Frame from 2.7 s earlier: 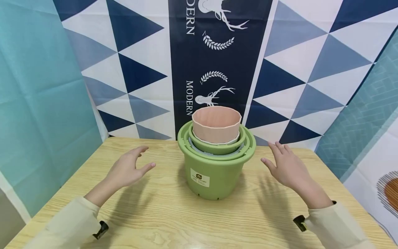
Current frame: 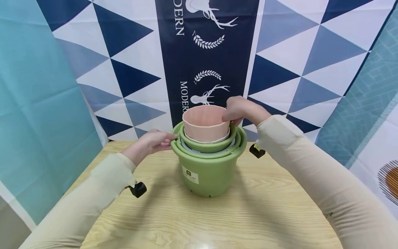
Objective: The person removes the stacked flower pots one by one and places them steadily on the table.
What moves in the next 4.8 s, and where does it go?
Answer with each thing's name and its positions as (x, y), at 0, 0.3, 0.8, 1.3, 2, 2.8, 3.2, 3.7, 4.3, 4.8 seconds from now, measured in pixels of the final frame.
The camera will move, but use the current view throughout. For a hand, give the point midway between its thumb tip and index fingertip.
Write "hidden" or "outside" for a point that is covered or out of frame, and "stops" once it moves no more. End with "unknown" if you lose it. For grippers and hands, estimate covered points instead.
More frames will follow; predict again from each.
pink flower pot: (206, 124) (204, 124) (204, 123) (205, 124) (206, 123) (208, 121) (211, 118) (213, 115) (215, 113) (219, 111)

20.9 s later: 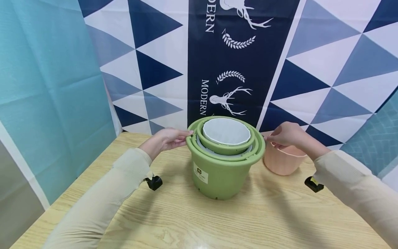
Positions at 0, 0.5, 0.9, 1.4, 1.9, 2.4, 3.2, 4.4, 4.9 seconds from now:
white faceted flower pot: (226, 131) (226, 131) (226, 131) (226, 133) (211, 131) (198, 128) (187, 128) (189, 123) (190, 120)
large green pot with nested pots: (224, 163) (223, 162) (224, 162) (224, 163) (211, 161) (198, 158) (188, 158) stops
left hand: (198, 134) (198, 133) (199, 133) (198, 135) (186, 134) (174, 132) (162, 130) stops
right hand: (275, 141) (269, 133) (259, 130) (255, 136) (243, 130) (227, 127) (219, 128) (221, 126) (223, 124)

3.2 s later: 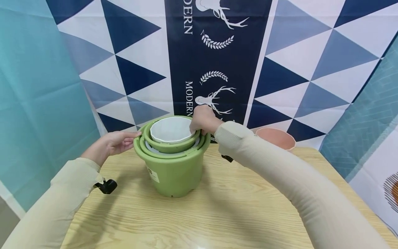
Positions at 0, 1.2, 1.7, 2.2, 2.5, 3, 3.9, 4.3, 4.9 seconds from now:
white faceted flower pot: (172, 130) (173, 126) (174, 123) (175, 121) (176, 121) (178, 118) stops
right hand: (203, 129) (204, 127) (206, 124) (206, 124) (207, 120) (210, 118) (209, 120) (211, 121) (208, 122)

